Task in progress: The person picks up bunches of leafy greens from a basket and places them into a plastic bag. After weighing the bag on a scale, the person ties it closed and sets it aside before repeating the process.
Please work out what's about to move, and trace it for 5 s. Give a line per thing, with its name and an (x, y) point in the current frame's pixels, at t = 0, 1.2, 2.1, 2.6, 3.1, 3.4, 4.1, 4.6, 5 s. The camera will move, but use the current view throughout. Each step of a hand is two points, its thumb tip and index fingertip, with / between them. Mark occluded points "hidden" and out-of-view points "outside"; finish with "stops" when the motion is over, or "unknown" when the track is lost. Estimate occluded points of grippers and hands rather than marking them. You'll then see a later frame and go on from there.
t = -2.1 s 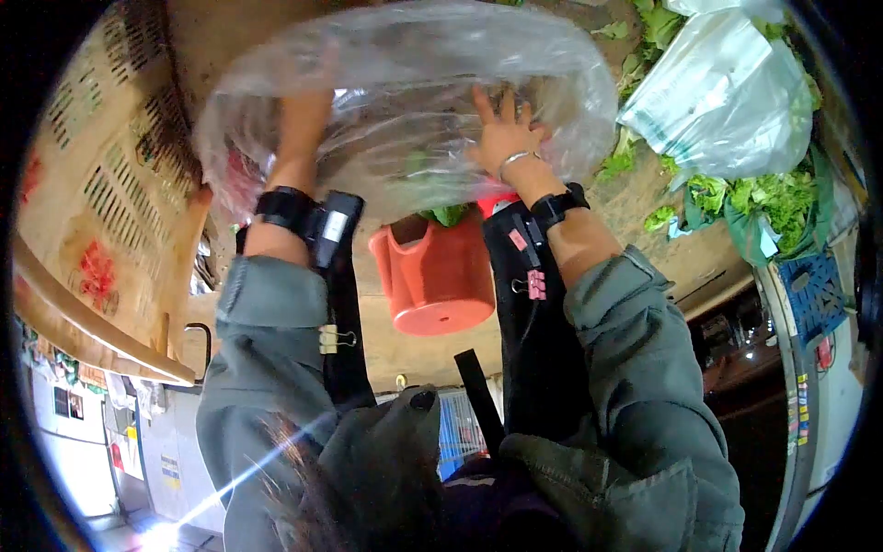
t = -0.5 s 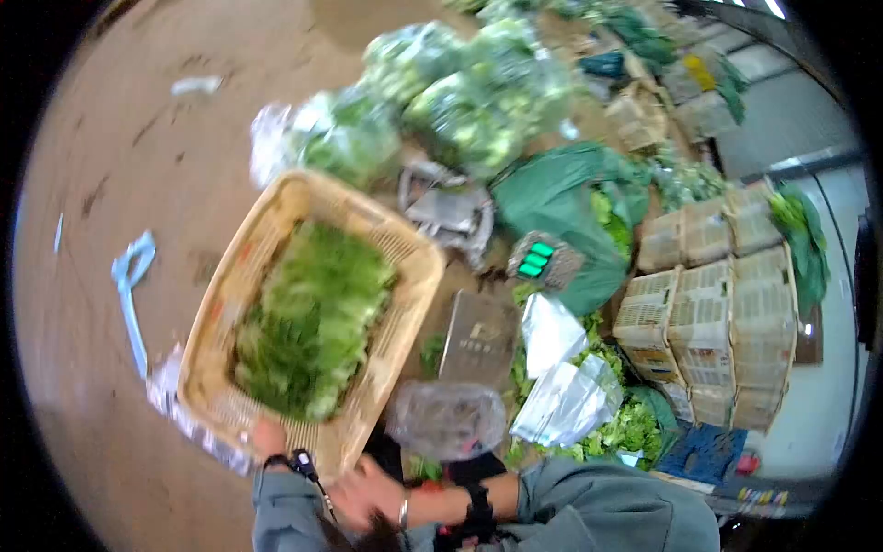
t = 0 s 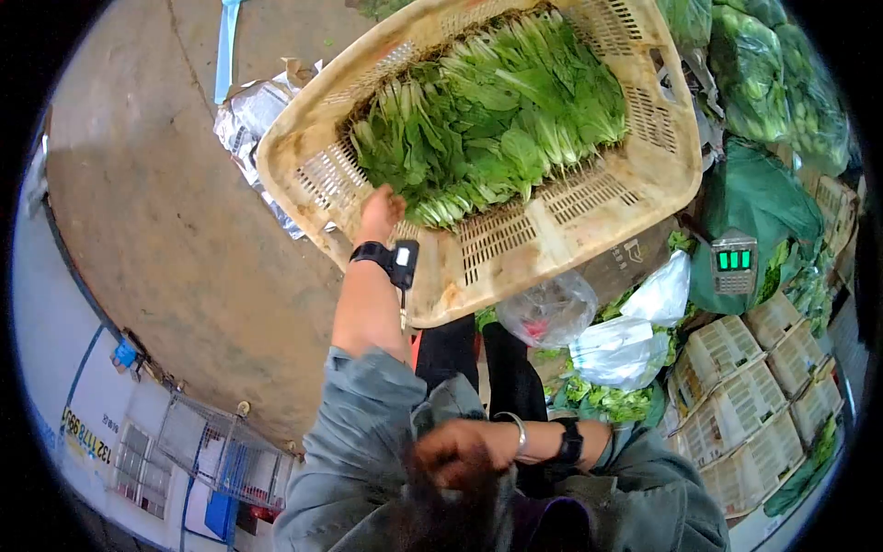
bunch of leafy greens: (403, 138) (408, 135) (416, 138) (409, 134) (410, 135) (402, 140) (413, 132) (414, 138) (420, 155)
left hand: (386, 185)/(388, 187) (368, 121)/(348, 127) (374, 114)/(357, 111) (387, 125)/(384, 116) (382, 121)/(387, 115) (372, 117)/(378, 114) (386, 102)/(398, 102) (388, 101)/(399, 101) unknown
right hand: (425, 457)/(408, 445) (417, 115)/(422, 94) (422, 113)/(438, 96) (401, 122)/(415, 101) (402, 117)/(415, 92) (388, 125)/(408, 95) (410, 116)/(415, 88) (412, 122)/(427, 85) (404, 183)/(396, 115)

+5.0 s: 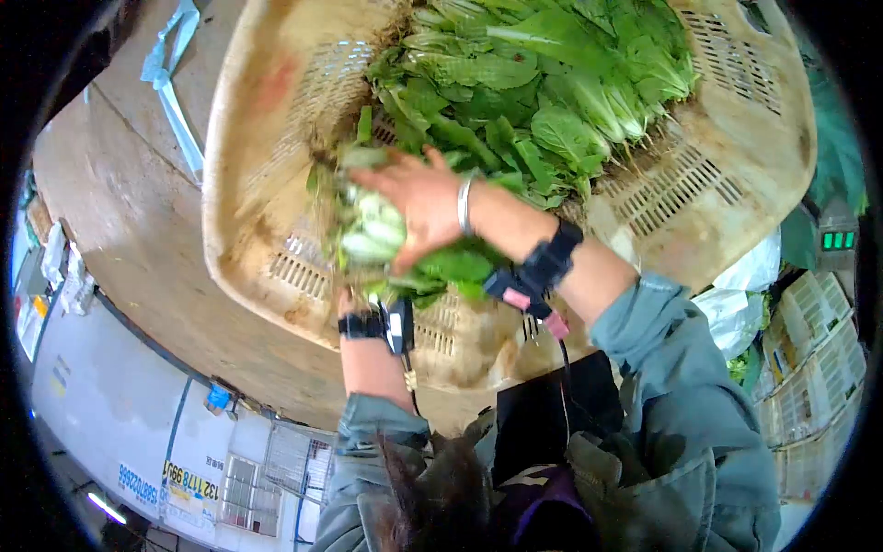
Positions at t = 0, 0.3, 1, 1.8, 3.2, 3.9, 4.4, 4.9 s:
clear plastic bag: hidden (651, 315) (651, 315) (651, 315) (650, 319) (597, 283) (634, 320) (630, 329)
bunch of leafy greens: (407, 235) (420, 331) (689, 495) (648, 352) (646, 313) (629, 295) (654, 315) (654, 315)
right hand: (399, 281)/(353, 186) (340, 418)/(291, 300) outside/(726, 487) (666, 356)/(660, 347) (699, 355)/(703, 352) (634, 310)/(645, 285) (684, 368)/(682, 353) (602, 138)/(613, 136)

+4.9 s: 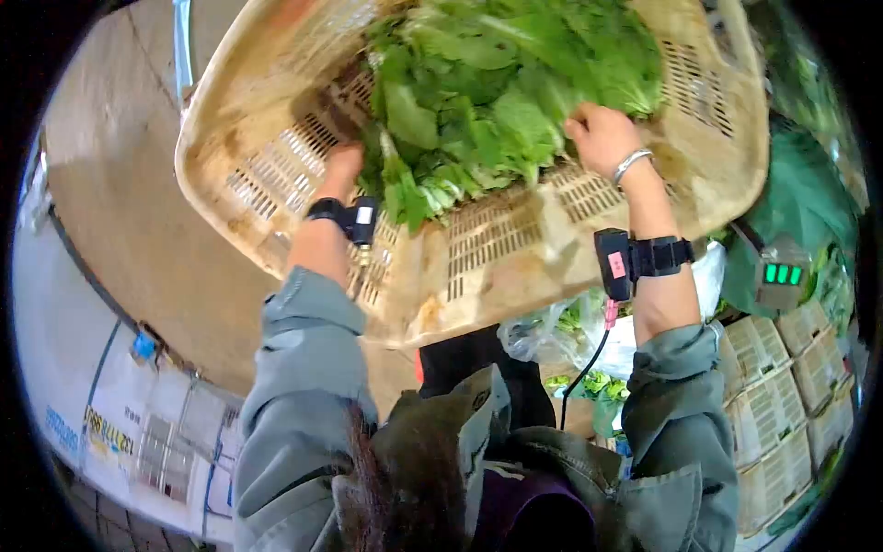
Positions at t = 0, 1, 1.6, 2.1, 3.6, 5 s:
bunch of leafy greens: (421, 97) (419, 84) (436, 78) (443, 84) (342, 290) (550, 268)
left hand: (366, 143)/(364, 146) (368, 57)/(372, 63) (380, 33)/(395, 39) unknown
right hand: (571, 120)/(582, 124) (452, 41)/(462, 21) (451, 33)/outside (422, 52)/(461, 9) (283, 391)/(320, 150) (524, 300)/(551, 272)

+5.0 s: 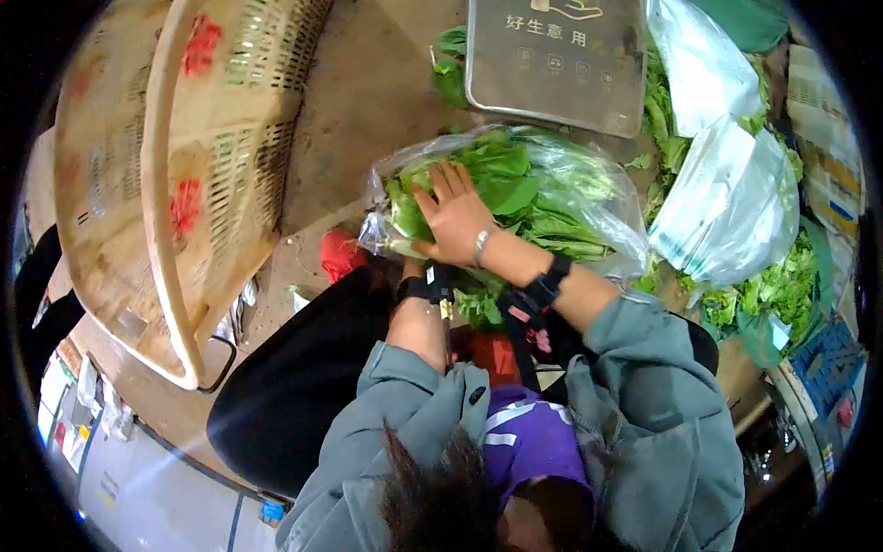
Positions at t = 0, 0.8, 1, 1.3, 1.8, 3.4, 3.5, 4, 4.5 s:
clear plastic bag: (513, 200) (513, 200) (506, 234) (514, 297) (493, 236) (520, 199) (547, 208) (560, 196) (560, 196)
bunch of leafy greens: (462, 190) (449, 178) (453, 177) (450, 179) (449, 189) (423, 177) (476, 184) (493, 208) (493, 208)
left hand: (423, 211)/(431, 210) (449, 239)/(450, 224) (436, 293)/(434, 276) (418, 325)/(406, 313) (347, 248)/(334, 231) (534, 271)/(556, 244) (540, 292)/(546, 247) unknown
right hand: (419, 254)/(412, 181) (442, 292)/(416, 232) (452, 246)/(414, 226) (458, 243)/(420, 236) (466, 265)/(437, 251) (731, 281)/(727, 268) (724, 267)/(728, 251) (722, 276)/(756, 205) unknown

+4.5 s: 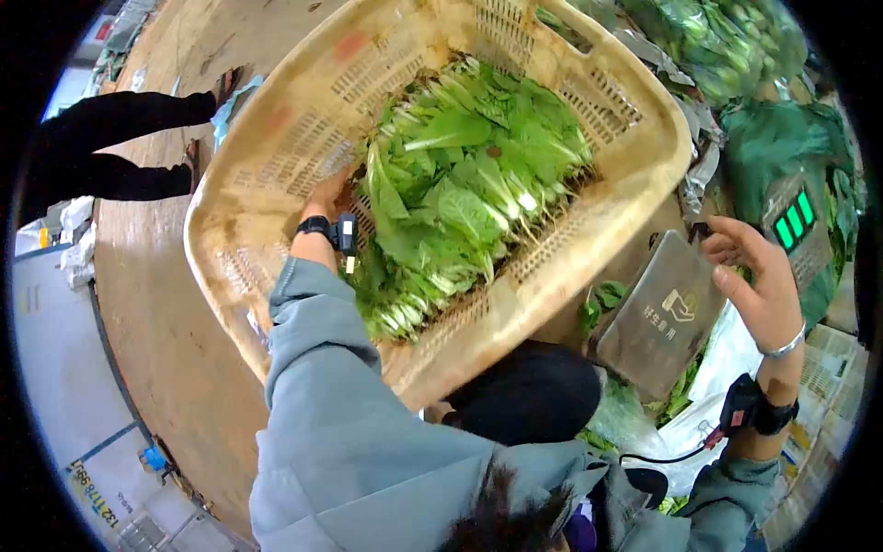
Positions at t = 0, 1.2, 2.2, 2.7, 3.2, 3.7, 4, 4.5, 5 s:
bunch of leafy greens: (407, 193) (426, 186) (415, 159) (338, 134) (667, 197) (642, 514) (619, 523) (585, 472) (565, 425)
left hand: (350, 163)/(356, 178) (381, 164)/(391, 155) (380, 136)/(400, 130) unknown
right hand: (716, 266)/(710, 216) (376, 142)/(409, 103) (386, 144)/(413, 87) (302, 172)/(320, 55) (743, 247)/(808, 152) (648, 509)/(666, 497) (639, 513)/(654, 491) (609, 479)/(641, 463) (648, 478)/(644, 453)

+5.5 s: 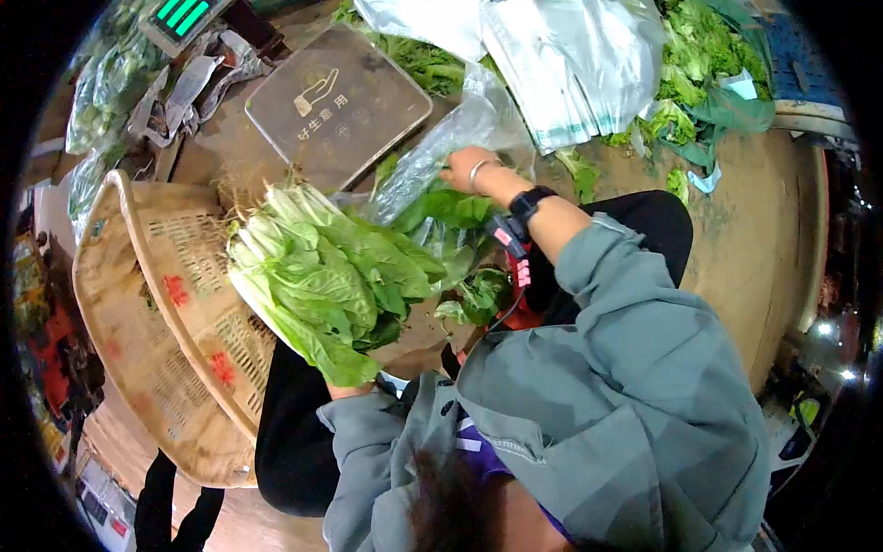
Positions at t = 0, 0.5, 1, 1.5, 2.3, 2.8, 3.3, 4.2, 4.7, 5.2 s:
clear plastic bag: (448, 179) (480, 200) (507, 182) (479, 148) (516, 148) (499, 200) (477, 233) (413, 261) (403, 212) (403, 212)
bunch of leafy greens: (328, 273) (339, 227) (392, 203) (440, 243) (478, 214) (446, 206) (470, 218) (410, 234) (423, 202) (423, 202)
left hand: (331, 320)/(353, 306) (343, 214)/(350, 211) (394, 173)/(390, 180) (448, 218)/(450, 231) (504, 193)/(484, 152) (509, 200)/(505, 157) (416, 248)/(396, 230) (348, 383)/(341, 372) (108, 483)/(111, 468) (177, 341)/(186, 343)
right hand: (451, 168)/(467, 164) (547, 238)/(557, 191) (574, 160)/(564, 157) (574, 132)/(554, 131) (615, 148)/(576, 139) (536, 248)/(522, 234) (511, 231)/(464, 185) (440, 232)/(410, 204) (248, 222)/(251, 216) (105, 247)/(112, 234)

